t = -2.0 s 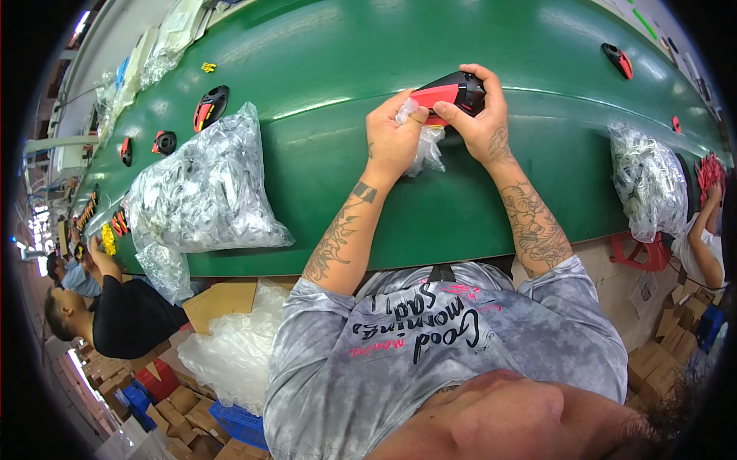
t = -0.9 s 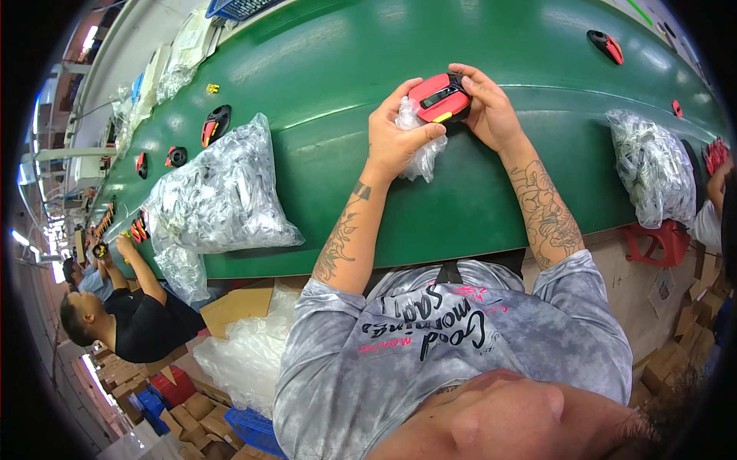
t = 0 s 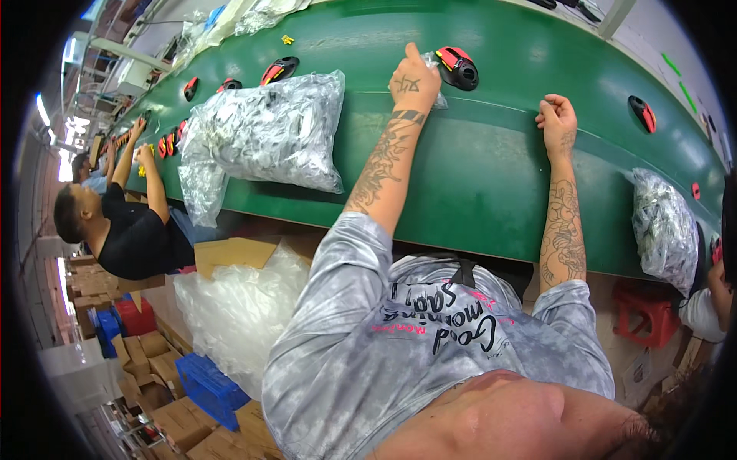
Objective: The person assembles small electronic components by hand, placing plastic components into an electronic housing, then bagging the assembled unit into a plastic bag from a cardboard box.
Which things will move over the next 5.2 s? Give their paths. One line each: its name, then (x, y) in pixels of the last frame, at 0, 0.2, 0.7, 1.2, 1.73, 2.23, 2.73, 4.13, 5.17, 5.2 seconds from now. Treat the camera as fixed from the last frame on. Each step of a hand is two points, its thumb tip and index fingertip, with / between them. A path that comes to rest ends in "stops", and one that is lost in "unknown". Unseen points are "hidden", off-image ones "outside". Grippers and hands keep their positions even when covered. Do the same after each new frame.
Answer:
red and black mouse housing: (457, 68) (457, 68) (447, 69) (440, 68) (402, 44) stops
crumpled clear plastic bags: (435, 83) (417, 81) (410, 94) (424, 95) (173, 360) hidden hidden hidden hidden hidden
small clear plastic bag: hidden hidden hidden hidden hidden hidden hidden (239, 89) (490, 132) (488, 126)
left hand: (436, 72)/(412, 51) (435, 60)/(413, 39) (441, 69)/(438, 52) (443, 77)/(420, 50) (174, 356)/(165, 365) (245, 258)/(232, 255) (168, 270)/(159, 262) (242, 80)/(238, 77) (491, 123)/(485, 93) (491, 117)/(483, 86)
right hand: (541, 99)/(542, 96) (532, 101)/(533, 97) (521, 109)/(522, 105) (524, 107)/(525, 104) (516, 106)/(517, 99) (524, 116)/(524, 113) (521, 116)/(521, 111) (512, 119)/(513, 116) (502, 125)/(500, 118) (501, 127)/(501, 121)

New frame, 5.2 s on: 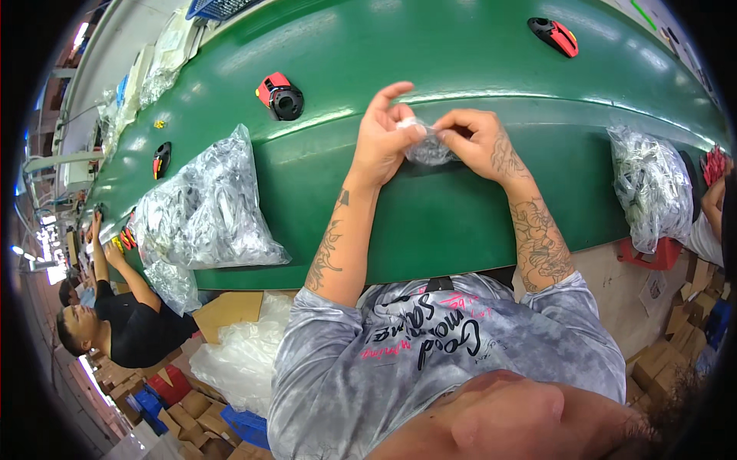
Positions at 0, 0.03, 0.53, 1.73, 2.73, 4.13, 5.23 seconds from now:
red and black mouse housing: (554, 37) (554, 37) (554, 37) (554, 37) (531, 38) (454, 103) (453, 100)
small clear plastic bag: (427, 141) (424, 135) (436, 111) (428, 113) hidden hidden hidden
black plastic component: (428, 145) (427, 139) (431, 109) (454, 96) (535, 65) (463, 108) hidden
left hand: (424, 135)/(411, 92) (422, 128)/(406, 85) (418, 118)/(420, 113) (416, 115)/(419, 112) (520, 51)/(515, 22) (437, 111)/(432, 86) (440, 119)/(431, 88)
right hand: (439, 130)/(436, 118) (439, 130)/(438, 120) (477, 96)/(480, 101) (474, 83)/(470, 85) (546, 77)/(543, 65) (459, 107)/(468, 84) (456, 96)/(460, 72)

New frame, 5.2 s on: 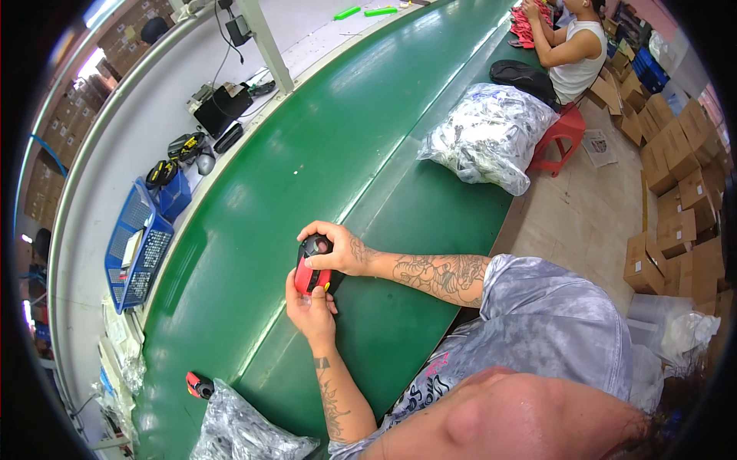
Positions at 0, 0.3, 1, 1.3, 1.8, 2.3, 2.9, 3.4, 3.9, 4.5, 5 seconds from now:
red and black mouse housing: (313, 264) (320, 265) (322, 258) (228, 264) (165, 355) stops
small clear plastic bag: hidden hidden hidden hidden hidden (209, 394) (326, 301) (338, 295) (355, 288) (381, 226) (290, 323)
black plastic component: hidden hidden hidden hidden hidden (209, 394) (328, 299) (339, 292) (355, 278) (374, 274) (391, 270)
left hand: (319, 283)/(297, 268) (323, 280)/(301, 264) (305, 280)/(288, 273) (264, 289)/(260, 285) (260, 300)/(257, 289) (245, 320)/(249, 302) (316, 306)/(315, 302) (328, 300)/(331, 293) (362, 311)/(354, 307) (325, 298)/(330, 301) (278, 308)/(291, 299)
right hand: (309, 265)/(300, 243) (312, 249)/(306, 241) (324, 254)/(314, 231) (235, 275)/(225, 264) (225, 427)/(225, 422) (199, 382)/(208, 373) (315, 270)/(323, 276) (344, 275)/(337, 253) (347, 251)/(349, 251) (371, 194)/(366, 184) (291, 353)/(277, 352)

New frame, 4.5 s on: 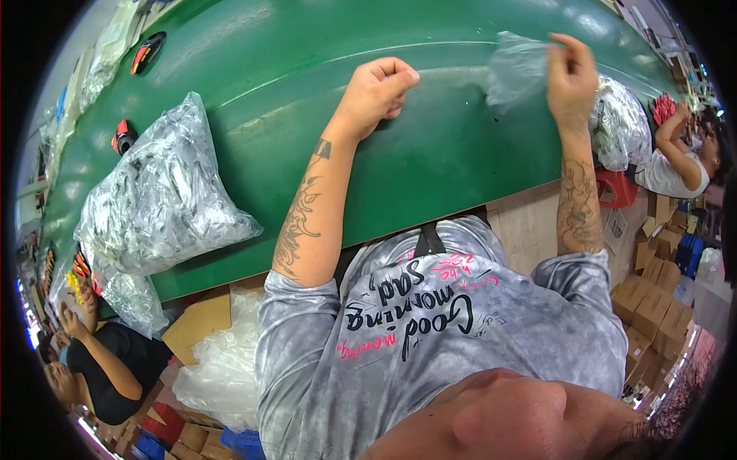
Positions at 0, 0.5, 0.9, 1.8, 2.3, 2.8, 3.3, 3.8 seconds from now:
small clear plastic bag: (517, 71) (366, 63) (359, 71) (366, 83) (364, 78) (361, 73) (351, 91) (368, 109)
small clear plastic bag: hidden hidden hidden hidden hidden hidden (238, 43) (399, 77)
small clear plastic bag: hidden hidden hidden hidden hidden hidden (190, 76) (389, 32)
black plastic component: (469, 104) (487, 117) stops
left hand: (414, 76)/(411, 84) (352, 47)/(373, 51) (368, 52)/(362, 37) (374, 55)/(376, 49) (376, 52)/(379, 46) (369, 50)/(373, 42) (332, 41)/(362, 38) (387, 64)/(384, 68)
right hand: (538, 44)/(539, 36) (348, 87)/(334, 74) (173, 176)/(172, 170) (152, 231)/(142, 232) (160, 199)/(145, 174) (160, 219)/(151, 195) (248, 35)/(240, 21) (417, 56)/(420, 56)

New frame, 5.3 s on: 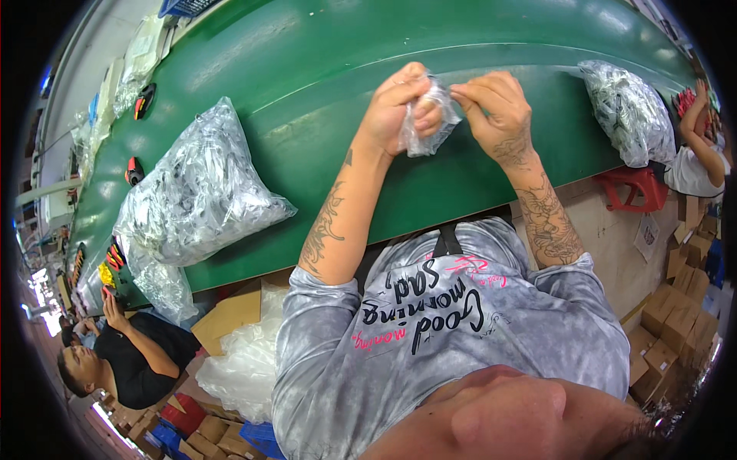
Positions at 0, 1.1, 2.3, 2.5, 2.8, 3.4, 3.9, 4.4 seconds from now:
small clear plastic bag: (415, 127) (391, 102) (380, 93) (383, 88) (396, 92) (372, 70) (367, 71) (363, 72)
small clear plastic bag: (438, 109) (495, 83) (393, 106) (398, 97) (400, 98) hidden hidden hidden
small clear plastic bag: (424, 136) (427, 130) (494, 78) (478, 78) (390, 65) hidden hidden hidden
left hand: (425, 76)/(414, 83) (383, 58)/(391, 65) (375, 59)/(367, 41) (382, 81)/(381, 52) (383, 69)/(390, 39) (367, 52)/(375, 50) (375, 52)/(386, 52) (357, 47)/(366, 48)
right hand: (456, 101)/(458, 88) (540, 64)/(541, 72) (493, 59)/(518, 76) (497, 43)/(518, 67) (393, 67)/(395, 63) (198, 225)/(201, 187) (238, 243)/(212, 208) (215, 210)/(201, 206)

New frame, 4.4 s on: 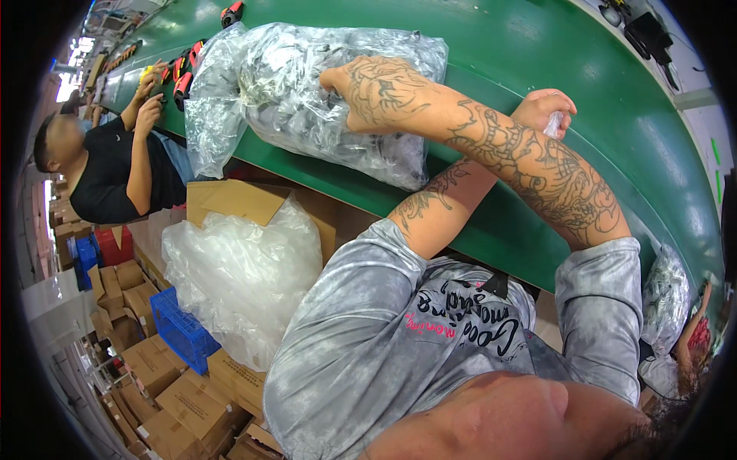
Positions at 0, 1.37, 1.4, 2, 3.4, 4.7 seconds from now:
small clear plastic bag: (554, 124) (516, 105) (520, 108) (553, 194) (555, 182) (557, 154)
small clear plastic bag: hidden (566, 148) (570, 150) (607, 162) (623, 243) hidden
left hand: (567, 105)/(571, 111) (522, 62)/(545, 61) (529, 70)/(551, 68) (552, 206)/(556, 190) (585, 163)/(584, 152) (562, 169)/(568, 151)
right hand: (358, 109)/(340, 93) (555, 146)/(563, 135) (560, 146)/(567, 142) (608, 169)/(600, 168) (661, 230)/(652, 246) (602, 161)/(594, 154)

